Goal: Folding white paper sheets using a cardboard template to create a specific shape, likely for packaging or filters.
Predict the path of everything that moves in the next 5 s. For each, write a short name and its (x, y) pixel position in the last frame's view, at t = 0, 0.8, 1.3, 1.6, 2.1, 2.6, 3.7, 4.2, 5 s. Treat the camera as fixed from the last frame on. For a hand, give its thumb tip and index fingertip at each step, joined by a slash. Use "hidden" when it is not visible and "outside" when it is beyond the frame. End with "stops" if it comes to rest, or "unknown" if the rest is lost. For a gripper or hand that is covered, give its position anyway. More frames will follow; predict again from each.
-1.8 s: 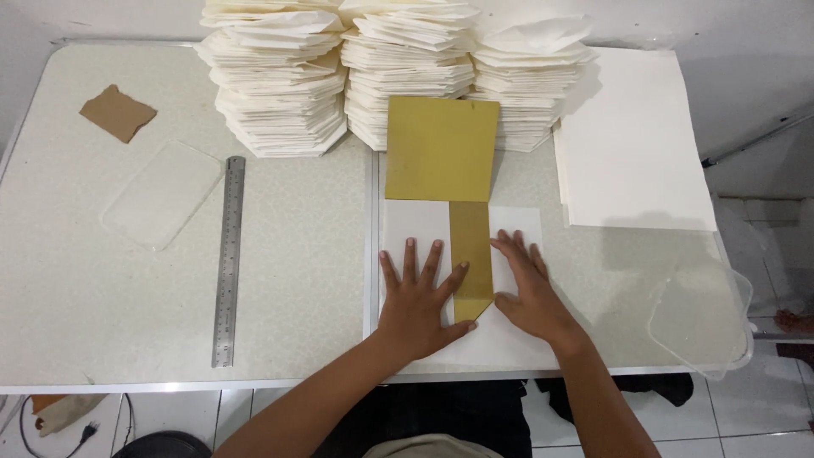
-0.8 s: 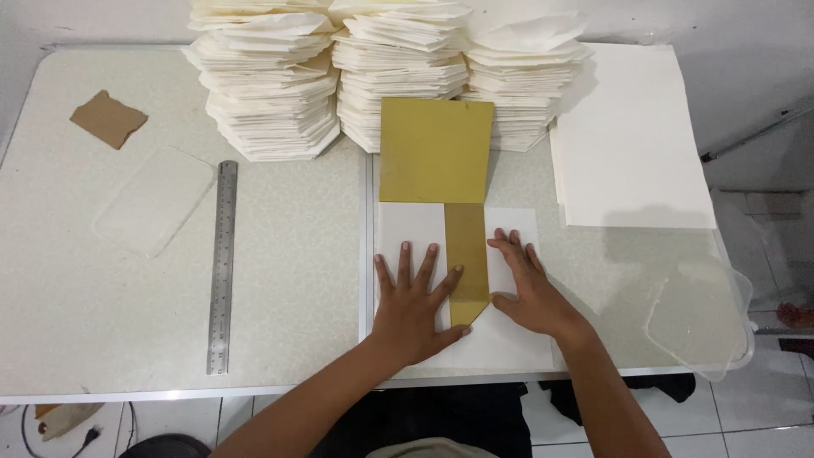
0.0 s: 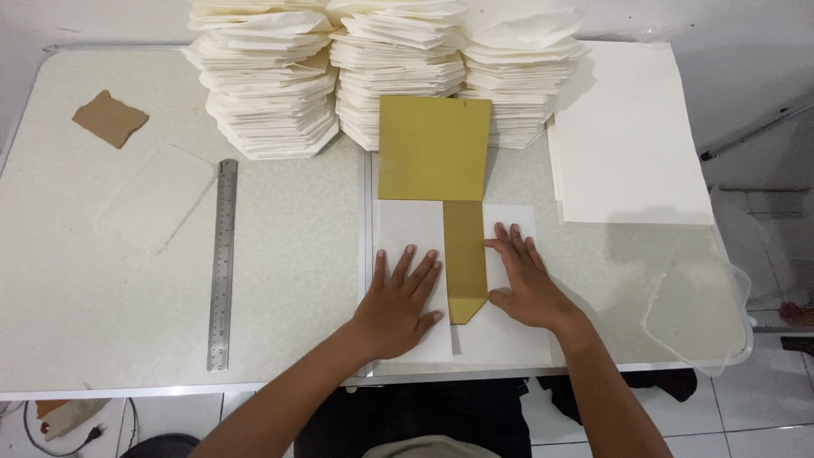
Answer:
yellow-brown hinged cardboard template: (438, 170) (428, 173) (427, 173) (423, 161) stops
left hand: (442, 313)/(441, 269) (440, 353)/(459, 310) (451, 354)/(469, 306) (452, 354)/(470, 306) (449, 352)/(455, 298) (453, 350)/(460, 305) (451, 351)/(465, 303) (452, 351)/(463, 299) (440, 308)/(452, 286)
right hand: (491, 292)/(482, 244) (502, 273)/(507, 229) (525, 251)/(547, 237) (479, 255)/(503, 264) (454, 258)/(468, 275) (483, 218)/(482, 185) (482, 205)/(473, 184) (481, 213)/(475, 188) (451, 253)/(461, 216)

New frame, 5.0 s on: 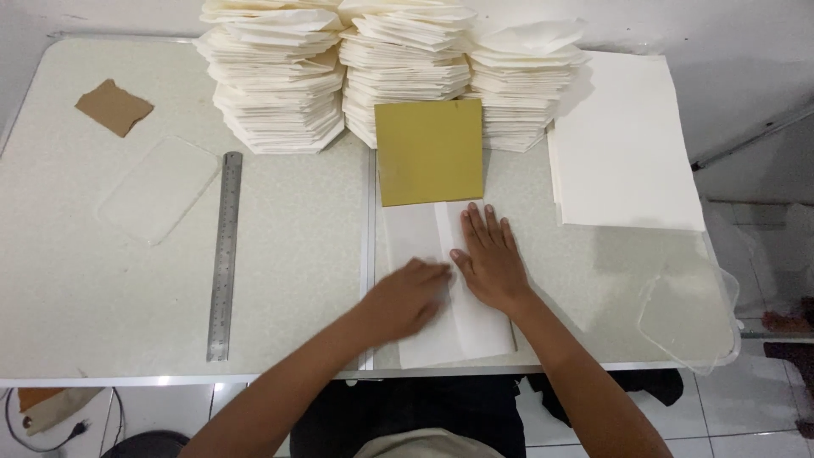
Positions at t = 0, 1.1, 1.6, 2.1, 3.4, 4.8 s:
left hand: (442, 302)/(454, 282) (467, 302)/(456, 233) (465, 299)/(456, 233) (464, 301)/(457, 234) (465, 296)/(455, 230) (465, 334)/(455, 234)
right hand: (453, 249)/(462, 215) (474, 319)/(471, 250) (492, 289)/(485, 252) (493, 354)/(484, 259) (457, 391)/(447, 342) (462, 279)/(471, 240)

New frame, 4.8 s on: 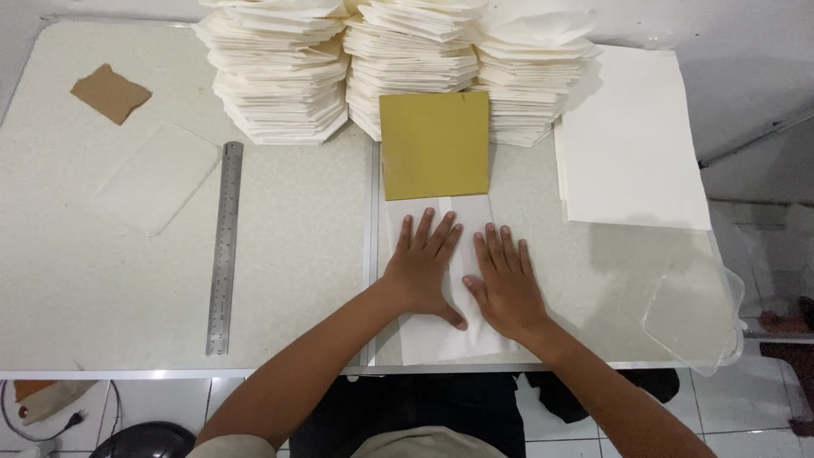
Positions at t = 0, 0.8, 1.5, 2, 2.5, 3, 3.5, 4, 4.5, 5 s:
yellow-brown hinged cardboard template: (435, 148) (435, 148) (436, 146) (438, 148) (442, 153) (444, 228) (443, 228) (443, 223) (437, 204) (438, 205)
white paper sheet: (450, 277) (450, 277) (452, 277) (449, 277) (448, 276) (455, 307) (456, 313) (453, 316) (461, 293) (462, 293)
left hand: (469, 331)/(461, 230) (467, 328)/(462, 253) (479, 332)/(490, 280) (478, 378)/(513, 318) (473, 400)/(518, 354) (470, 404)/(516, 357) (473, 401)/(507, 356) (428, 266)/(441, 236) (423, 242)/(436, 211) (424, 242)/(437, 211)
right hand: (466, 275)/(476, 236) (459, 230)/(470, 192) (465, 210)/(499, 147) (466, 209)/(496, 149) (465, 209)/(512, 145) (527, 231)/(467, 217) (452, 271)/(445, 225) (459, 296)/(463, 288) (437, 367)/(450, 330) (424, 362)/(445, 310)

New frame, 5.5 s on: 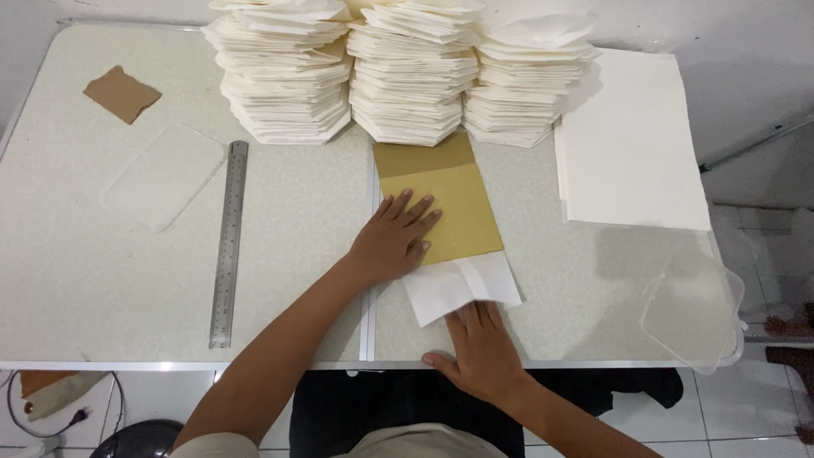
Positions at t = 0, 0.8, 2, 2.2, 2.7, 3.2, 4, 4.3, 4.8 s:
white paper sheet: (462, 285) (456, 270) (463, 269) stops
left hand: (425, 241)/(438, 211) (471, 253)/(454, 233) (450, 224)/(447, 231) (453, 218)/(448, 223) (463, 216)/(443, 228) (453, 205)/(436, 223) (451, 207)/(442, 233) (451, 209)/(441, 235) (455, 218)/(444, 230)
right hand: (422, 354)/(442, 303) (412, 328)/(451, 266) (456, 311)/(455, 291) (459, 314)/(457, 295) (465, 315)/(461, 299) (464, 310)/(463, 291) (455, 260)/(472, 222) (462, 232)/(474, 194) (466, 230)/(470, 203)

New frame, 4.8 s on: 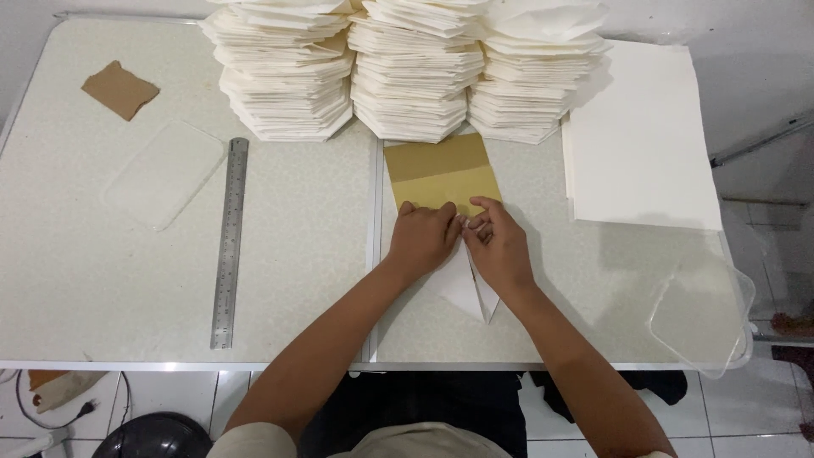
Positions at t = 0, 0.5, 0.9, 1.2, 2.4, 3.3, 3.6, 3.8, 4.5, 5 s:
yellow-brown hinged cardboard template: (449, 198) (443, 197) (443, 197) (443, 197) (436, 216) stops
white paper sheet: (468, 267) (468, 265) (468, 264) (468, 264) (439, 287) stops
left hand: (458, 218)/(447, 230) (448, 213)/(443, 211) (447, 211)/(443, 209) (443, 215)/(443, 212) (440, 221)/(422, 202) (439, 222)/(419, 200) (439, 220)/(423, 201) (433, 218)/(421, 199) (415, 257)/(397, 210) (401, 292)/(383, 218)
right hand: (469, 230)/(473, 202) (477, 273)/(473, 255) (470, 288)/(475, 260) (472, 282)/(473, 257) (446, 298)/(450, 249) (453, 375)/(439, 345) (434, 297)/(437, 255) (420, 285)/(430, 236) stops

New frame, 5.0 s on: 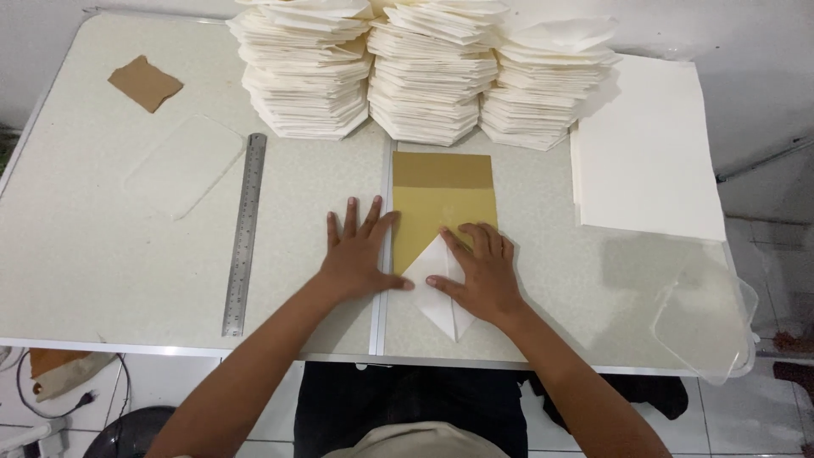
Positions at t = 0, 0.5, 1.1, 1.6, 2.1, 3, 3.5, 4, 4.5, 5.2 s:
left hand: (411, 287)/(396, 215) (456, 335)/(439, 232) (461, 330)/(439, 235) (434, 258)/(428, 248) (430, 266)/(429, 265) (443, 288)/(441, 290) (439, 305)/(446, 297) (436, 316)/(454, 297) (436, 320)/(459, 295) (440, 323)/(458, 298)
right hand: (430, 278)/(443, 231) (434, 275)/(444, 237) (452, 281)/(465, 241) (458, 261)/(466, 254) (466, 262)/(467, 263) (470, 276)/(471, 278) (453, 288)/(469, 279) (473, 263)/(485, 246) (453, 263)/(480, 235) (453, 287)/(466, 261)

